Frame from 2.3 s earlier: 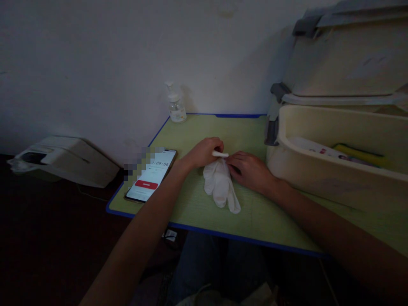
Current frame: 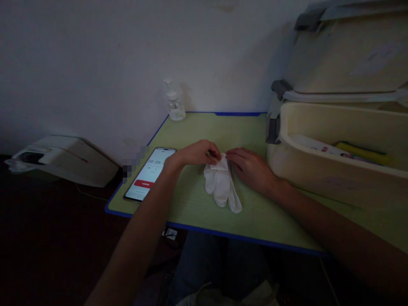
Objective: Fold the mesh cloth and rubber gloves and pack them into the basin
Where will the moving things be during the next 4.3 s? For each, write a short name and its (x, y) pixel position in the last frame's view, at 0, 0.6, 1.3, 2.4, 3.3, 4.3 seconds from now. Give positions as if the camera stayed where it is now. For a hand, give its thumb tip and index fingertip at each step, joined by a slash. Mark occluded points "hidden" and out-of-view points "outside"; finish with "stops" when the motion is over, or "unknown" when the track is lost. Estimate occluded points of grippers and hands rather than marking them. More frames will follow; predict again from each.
left hand: (213, 162)/(220, 161) (218, 165)/(220, 159) (217, 170)/(220, 158) (206, 176)/(210, 175) (212, 177)/(217, 174) (213, 181)/(219, 178)
right hand: (232, 161)/(224, 160) (224, 168)/(221, 162) (224, 170)/(221, 161) (224, 162)/(222, 161) (225, 160)/(223, 160) (221, 167)/(217, 165)

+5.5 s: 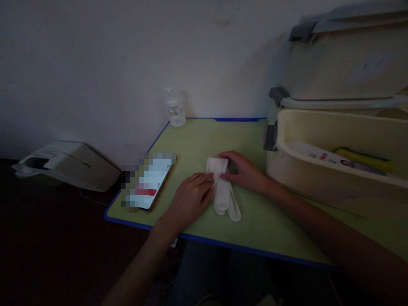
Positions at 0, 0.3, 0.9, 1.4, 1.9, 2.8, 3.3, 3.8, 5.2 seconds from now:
white rubber glove: (221, 186) (219, 185) (220, 186) (223, 187) (225, 193) (227, 194) stops
left hand: (212, 189)/(217, 186) (204, 173)/(203, 158) (211, 179)/(212, 163) (211, 180)/(213, 175) (216, 184)/(219, 183) (221, 200)/(228, 190) (222, 197)/(225, 188) stops
right hand: (221, 174)/(218, 157) (220, 174)/(217, 157) (222, 177)/(219, 152) (226, 176)/(224, 171) (234, 181)/(225, 185) (240, 180)/(235, 180) (250, 198)/(244, 204) (243, 213)/(241, 213) (249, 201)/(240, 207)

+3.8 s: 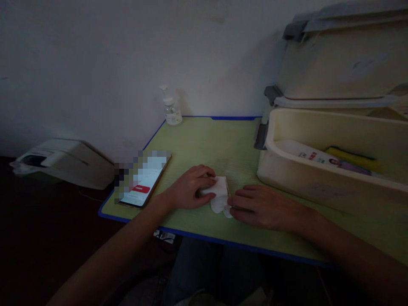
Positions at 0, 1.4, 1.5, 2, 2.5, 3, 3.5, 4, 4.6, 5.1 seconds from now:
white rubber glove: (219, 192) (219, 192) (219, 192) (218, 192) (218, 192) (215, 188) (215, 185) (215, 184) (215, 184) (216, 181)
left hand: (214, 194)/(216, 186) (213, 196)/(216, 187) (213, 196)/(216, 188) (213, 194)/(216, 187) (215, 196)/(215, 188) (212, 176)/(208, 183) stops
right hand: (233, 209)/(232, 210) (239, 199)/(231, 204) (237, 200)/(229, 205) (232, 203)/(222, 205) (232, 204)/(220, 202) (228, 204)/(221, 204) (223, 189)/(223, 191) (226, 187)/(227, 184) (221, 186)/(221, 191) (218, 211)/(217, 205)

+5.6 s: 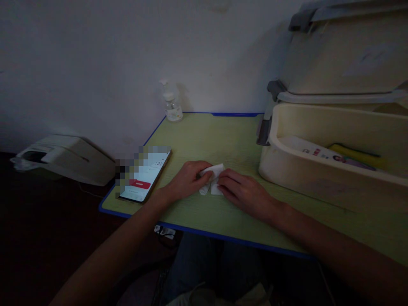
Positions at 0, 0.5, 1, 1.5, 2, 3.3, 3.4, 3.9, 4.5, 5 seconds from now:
white rubber glove: (214, 177) (214, 176) (219, 180) (224, 182) (224, 182) (225, 183) (225, 183) (223, 184) (224, 180) (219, 170)
left hand: (213, 171)/(210, 177) (213, 172)/(210, 177) (214, 183)/(221, 177) (216, 189)/(224, 179) (215, 186)/(222, 178) (221, 198)/(227, 184) (223, 200)/(227, 184) (223, 195)/(227, 185) (225, 183)/(224, 181) (214, 160)/(213, 169)
right hand: (220, 184)/(219, 187) (219, 186)/(215, 187) (230, 192)/(221, 193) (233, 184)/(232, 182) (233, 180)/(234, 181) (239, 186)/(234, 178) (240, 186)/(234, 179) (231, 188)/(229, 188) (227, 182)/(226, 181) (227, 172)/(227, 163)

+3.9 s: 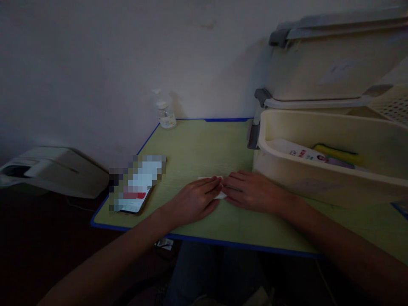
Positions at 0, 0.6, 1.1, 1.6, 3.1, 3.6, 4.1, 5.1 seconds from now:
white rubber glove: (219, 189) (219, 185) (213, 175) (208, 173) (213, 165) (214, 167) (213, 167) (210, 168)
left hand: (219, 200)/(222, 190) (221, 188)/(219, 186) (208, 165)/(208, 174) (207, 160)/(206, 164) (210, 165)/(208, 159) (212, 168)/(212, 164) (213, 169)/(210, 162) (212, 172)/(208, 165)
right hand: (226, 192)/(224, 192) (222, 186)/(221, 185) (221, 177)/(221, 168) (214, 186)/(215, 180) (230, 171)/(231, 166) (231, 174)/(230, 171) (236, 168)/(234, 169) (224, 182)/(216, 177)

